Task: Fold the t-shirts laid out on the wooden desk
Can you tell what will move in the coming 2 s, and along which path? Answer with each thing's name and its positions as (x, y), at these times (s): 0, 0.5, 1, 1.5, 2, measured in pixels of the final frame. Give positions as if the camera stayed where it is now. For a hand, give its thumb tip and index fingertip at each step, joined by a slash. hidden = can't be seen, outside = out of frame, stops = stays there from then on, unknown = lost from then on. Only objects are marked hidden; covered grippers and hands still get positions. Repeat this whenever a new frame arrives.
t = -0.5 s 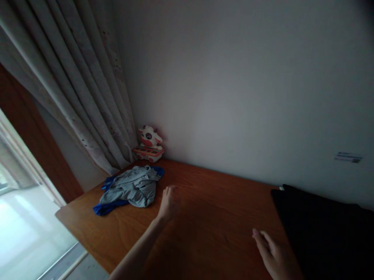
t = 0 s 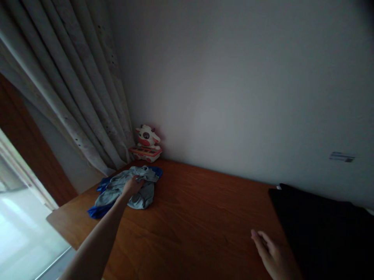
gray t-shirt: (130, 187) (167, 201) (217, 220) (214, 220) (216, 217)
right hand: (253, 233)/(251, 237) (251, 232)/(251, 242) (250, 235)/(252, 222) (257, 230)/(253, 226) (234, 245)/(245, 219)

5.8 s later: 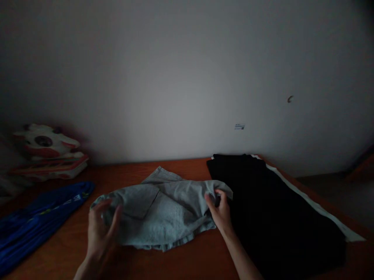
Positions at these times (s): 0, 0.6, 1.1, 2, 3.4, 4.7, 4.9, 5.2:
gray t-shirt: (162, 212) (169, 205) (167, 211) (172, 211) (165, 218) (152, 219) (154, 223) (162, 226)
left hand: (128, 212)/(123, 202) (127, 216)/(134, 208) (145, 217)/(151, 212) (139, 217)/(137, 198) (147, 221)/(147, 216) unknown
right hand: (207, 196)/(213, 192) (218, 192)/(223, 194) (207, 198)/(212, 189) (201, 201)/(202, 201) (190, 215)/(188, 203) (224, 193)/(215, 201) (209, 198)/(207, 197) (188, 217)/(187, 209)

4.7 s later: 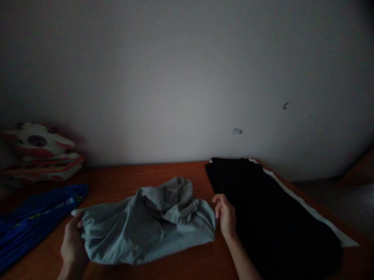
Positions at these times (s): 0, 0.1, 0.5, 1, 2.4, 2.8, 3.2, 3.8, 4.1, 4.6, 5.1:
gray t-shirt: (149, 224) (152, 229) (160, 231) (148, 229) hidden (153, 239) (149, 236) (152, 239) (150, 240) stops
right hand: (223, 197)/(214, 205) (209, 202)/(206, 202) (187, 222)/(185, 214) (225, 195)/(226, 193) unknown

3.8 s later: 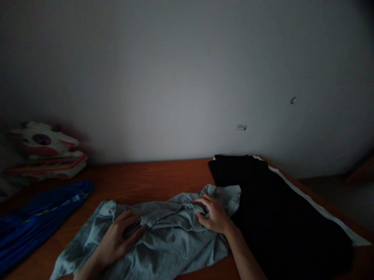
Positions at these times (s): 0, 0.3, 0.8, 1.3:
left hand: (144, 228)/(144, 222) (133, 213)/(132, 214) (129, 208)/(128, 212) (124, 214)/(127, 210)
right hand: (198, 213)/(194, 204) (200, 199)/(199, 198) (203, 196)/(200, 193) (204, 200)/(199, 196)

